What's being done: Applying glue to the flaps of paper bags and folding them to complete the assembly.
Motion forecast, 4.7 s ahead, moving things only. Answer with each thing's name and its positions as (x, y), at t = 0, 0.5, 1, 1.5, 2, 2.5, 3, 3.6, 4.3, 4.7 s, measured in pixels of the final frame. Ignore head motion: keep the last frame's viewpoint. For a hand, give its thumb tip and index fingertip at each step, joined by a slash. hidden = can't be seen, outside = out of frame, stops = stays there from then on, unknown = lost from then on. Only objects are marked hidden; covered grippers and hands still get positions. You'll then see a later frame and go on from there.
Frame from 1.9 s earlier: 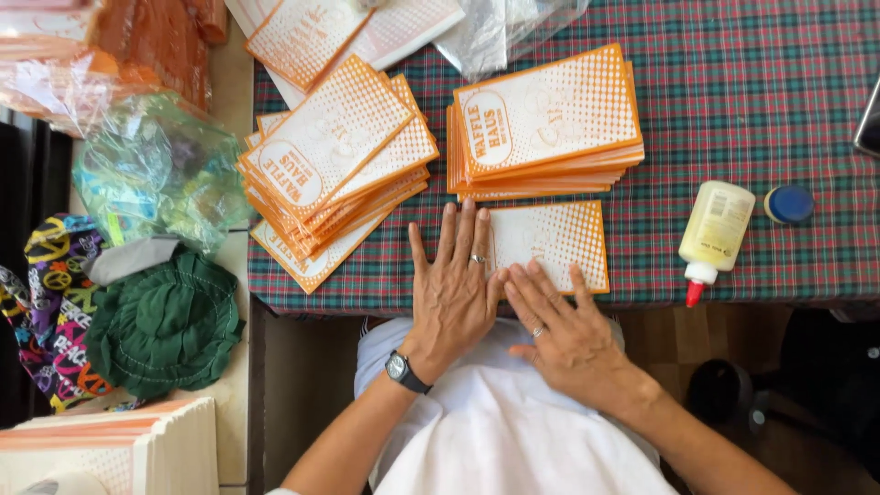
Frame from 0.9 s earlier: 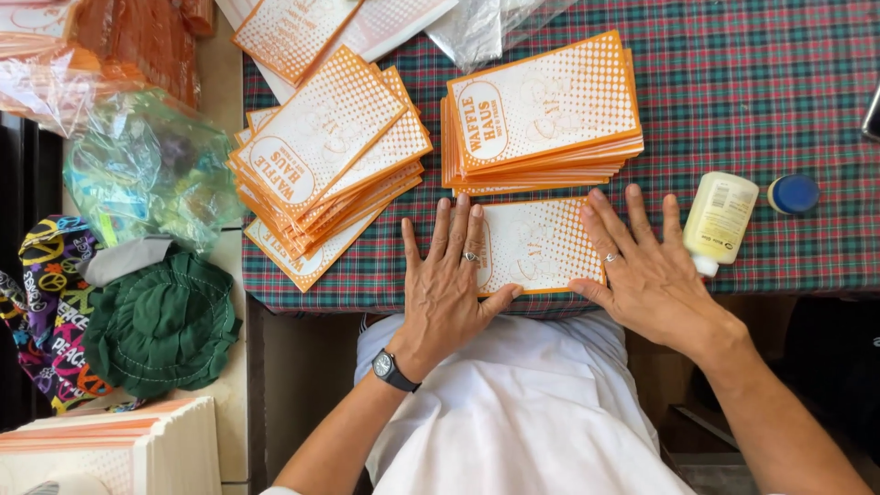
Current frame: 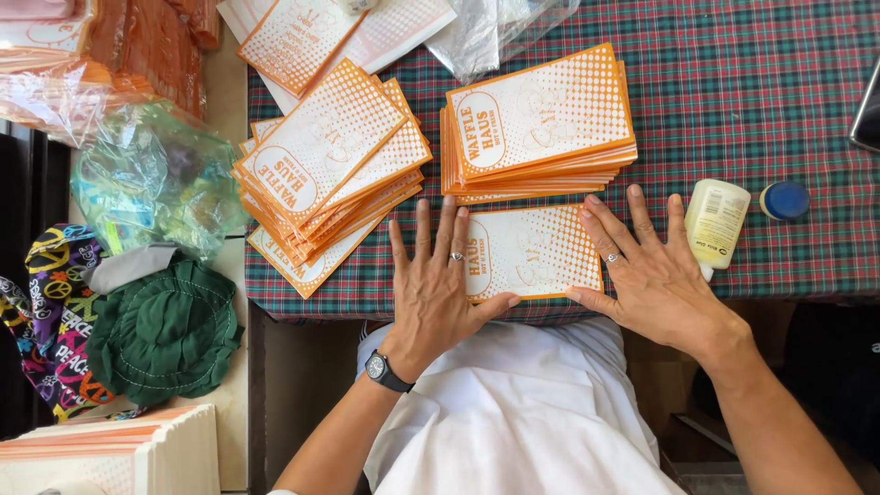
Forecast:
orange and white paper bag: (525, 253) (517, 252) (343, 118) (341, 141) stops
orange and white paper bag: (540, 111) (539, 110) (547, 213) (548, 248) (545, 248) (543, 242) (562, 239) stops
left hand: (520, 298)/(465, 209) (539, 329)/(526, 226) (273, 169)/(278, 137) (523, 277)/(522, 237) (508, 247)/(515, 234) (533, 352)/(522, 303) (501, 250)/(511, 251) (518, 272)/(497, 259) (508, 304)/(516, 243) (509, 306)/(509, 252)
right hand: (572, 293)/(584, 209) (593, 184)/(596, 151) (603, 250)/(580, 234) (650, 282)/(621, 236) (650, 272)/(641, 246) (620, 253)/(570, 221) (534, 306)/(515, 291) (528, 314)/(502, 292) (534, 313)/(502, 295) (540, 310)/(513, 293)

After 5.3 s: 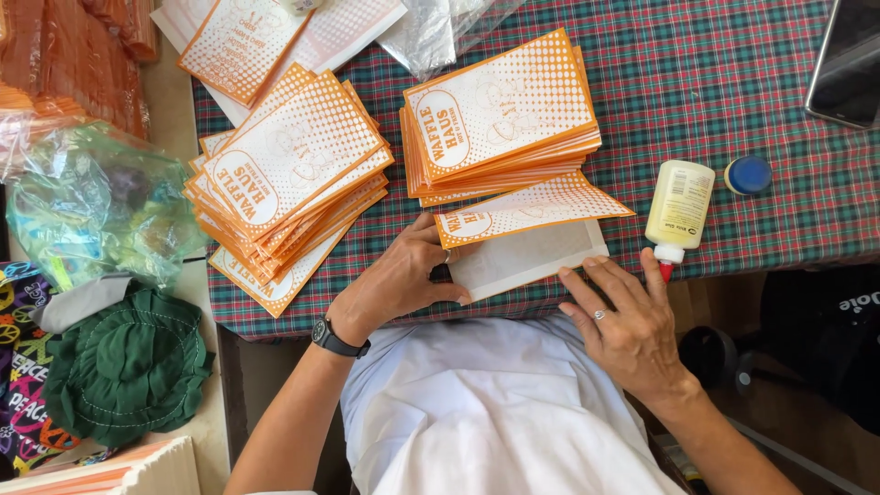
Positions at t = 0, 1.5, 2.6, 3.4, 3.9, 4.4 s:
orange and white paper bag: (528, 234) (535, 235) (531, 231) (517, 227) (511, 208) (509, 201)
glue bottle with red tip: (679, 209) (679, 209) (679, 209) (679, 209) (681, 204) (661, 195)
left hand: (484, 308)/(486, 246) (493, 300)/(477, 263) (482, 301)/(489, 246) (533, 245)/(537, 234) (553, 243)/(548, 186) (562, 272)/(547, 178)
right hand: (559, 303)/(559, 268) (597, 290)/(605, 253) (523, 347)/(473, 297) (585, 279)/(577, 272) (685, 215)/(692, 195) (653, 210)/(687, 180)

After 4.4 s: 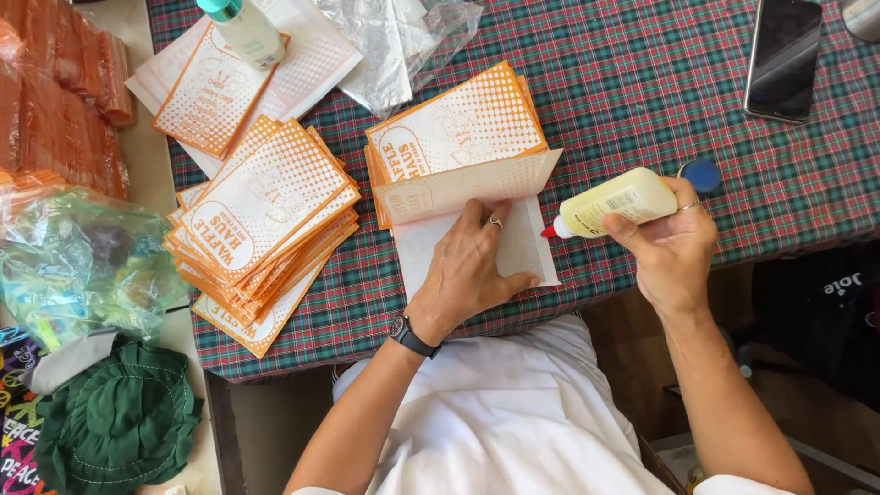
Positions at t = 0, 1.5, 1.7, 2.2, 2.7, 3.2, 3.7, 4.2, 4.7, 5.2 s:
orange and white paper bag: (470, 224) (467, 216) (465, 216) (458, 217) (452, 220) (472, 254) stops
glue bottle with red tip: (615, 205) (641, 250) (634, 253) (529, 281) (562, 245) (631, 216) stops
left hand: (533, 286)/(509, 198) (523, 285)/(505, 202) (523, 286)/(505, 204) (495, 214)/(496, 251) (476, 227)/(507, 237) (485, 387)/(470, 382) (441, 307)/(443, 303) (439, 306)/(442, 295) (440, 310)/(441, 295) (456, 302)/(438, 290)
right hand: (609, 220)/(637, 189) (641, 263)/(670, 242) (631, 267)/(662, 245) (532, 293)/(556, 267) (571, 254)/(584, 212) (637, 201)/(657, 176) (548, 281)/(535, 284) (547, 281)/(539, 281) (546, 277)/(538, 274) (557, 281)/(530, 207)

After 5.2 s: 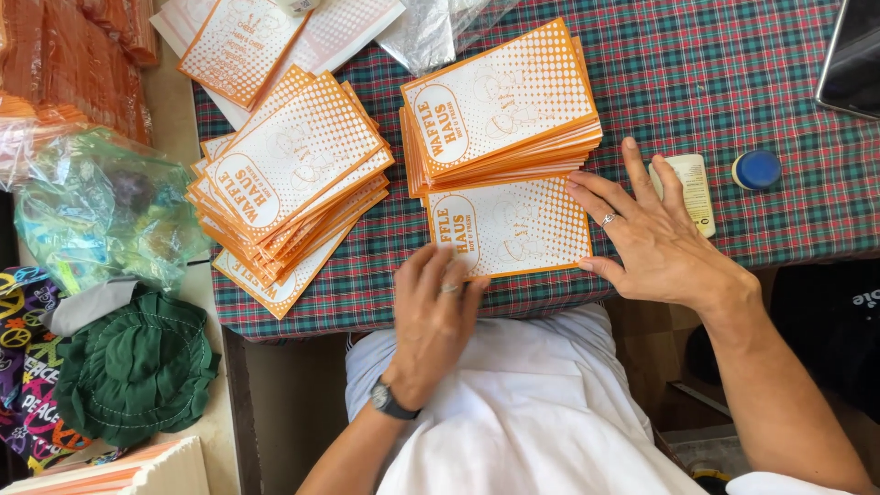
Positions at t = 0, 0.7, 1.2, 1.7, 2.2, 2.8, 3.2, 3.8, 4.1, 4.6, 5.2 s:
orange and white paper bag: (509, 228) (505, 229) (509, 230) (479, 261) (478, 259) (481, 260) (479, 261) (479, 273) (481, 273) (476, 254) (473, 256)
left hand: (485, 278)/(467, 264) (447, 235)/(422, 192) (507, 278)/(423, 191) (539, 290)/(528, 223) (539, 285)/(526, 217) (543, 293)/(532, 218) (544, 301)/(530, 220) (494, 312)/(520, 219) (506, 309)/(525, 248) (538, 313)/(509, 224) (496, 303)/(427, 209)
right hand: (588, 265)/(569, 184) (583, 264)/(571, 184) (594, 283)/(567, 182) (561, 264)/(539, 231) (553, 319)/(554, 226) (556, 330)/(561, 205) (566, 346)/(539, 223) (522, 310)/(538, 203) (566, 241)/(568, 186) (526, 284)/(516, 215) (531, 299)/(519, 218)

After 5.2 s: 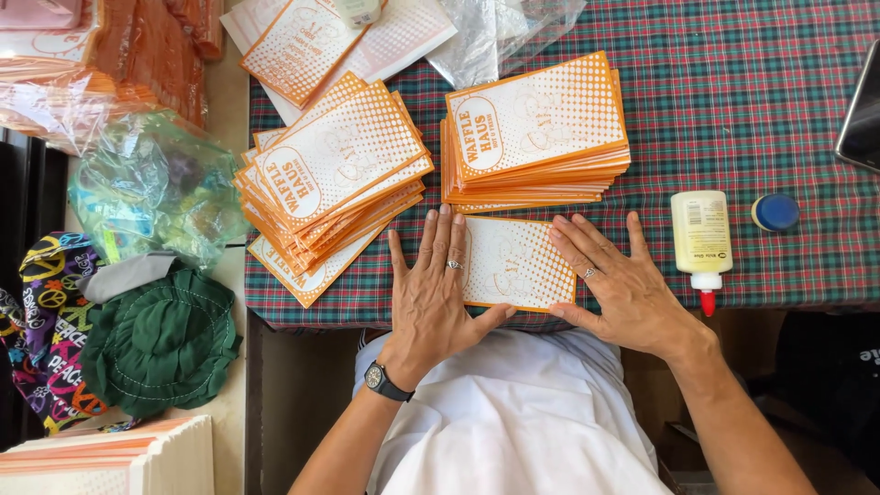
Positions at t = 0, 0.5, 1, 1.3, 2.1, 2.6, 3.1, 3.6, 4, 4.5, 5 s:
orange and white paper bag: (338, 154) (338, 154) (322, 133) (333, 144) stops
orange and white paper bag: (500, 264) (501, 289) (327, 127) (333, 142) stops
orange and white paper bag: (536, 115) (532, 118) (522, 259) (527, 257) (534, 247) (537, 223) (533, 205) (534, 204) (535, 205) (528, 206) (526, 207)
left hand: (517, 312)/(461, 215) (486, 315)/(508, 287) (355, 175)/(340, 147) (502, 282)/(497, 238) (519, 357)/(513, 311) (476, 267)/(503, 240) (486, 286)/(497, 241) (485, 305)/(495, 241) stops
right hand: (551, 312)/(547, 232) (580, 174)/(565, 135) (536, 301)/(526, 280) (614, 277)/(596, 239) (593, 251)/(547, 251) (512, 316)/(501, 297) (504, 320)/(491, 295) (505, 324)/(489, 299) (510, 322)/(489, 301) (554, 320)/(553, 287) (538, 339)/(529, 292)

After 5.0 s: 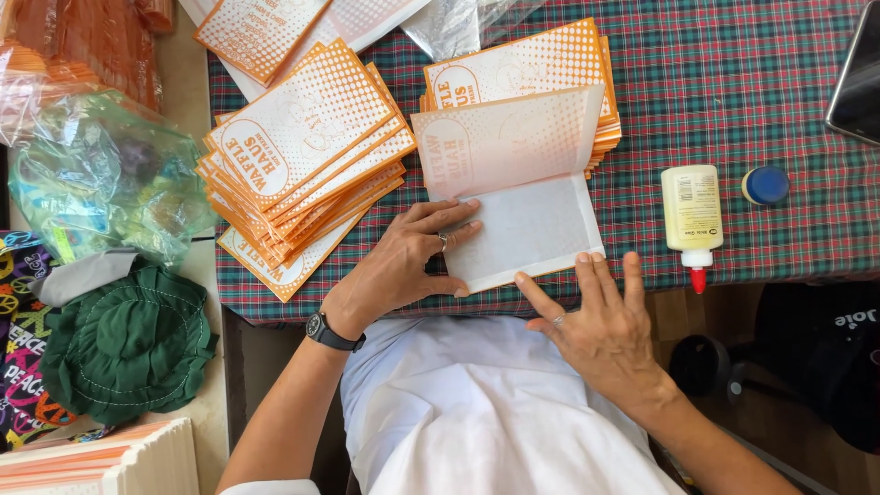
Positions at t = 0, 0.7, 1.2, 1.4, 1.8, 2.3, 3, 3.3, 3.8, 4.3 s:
orange and white paper bag: (512, 187) (511, 188) (510, 187) (511, 184) (486, 186) stops
glue bottle with red tip: (692, 212) (692, 212) (692, 212) (692, 212) (692, 212) (699, 196) (628, 174) (634, 191) (670, 240) (584, 259)
left hand: (470, 298)/(483, 225) (471, 296)/(484, 225) (472, 294)/(484, 224) (474, 299)/(487, 222) (486, 233)/(502, 206) (549, 252)/(537, 177) (546, 277)/(534, 171) (546, 284)/(532, 169) (540, 263)/(529, 189) (515, 224)/(527, 192)
right hand: (526, 324)/(517, 276) (545, 320)/(518, 277) (599, 288)/(623, 247) (547, 297)/(549, 262) (528, 291)/(524, 273) (688, 206)/(705, 172) (602, 183)/(639, 168) (612, 204)/(646, 185) (657, 257)/(687, 234) (572, 274)/(602, 253)

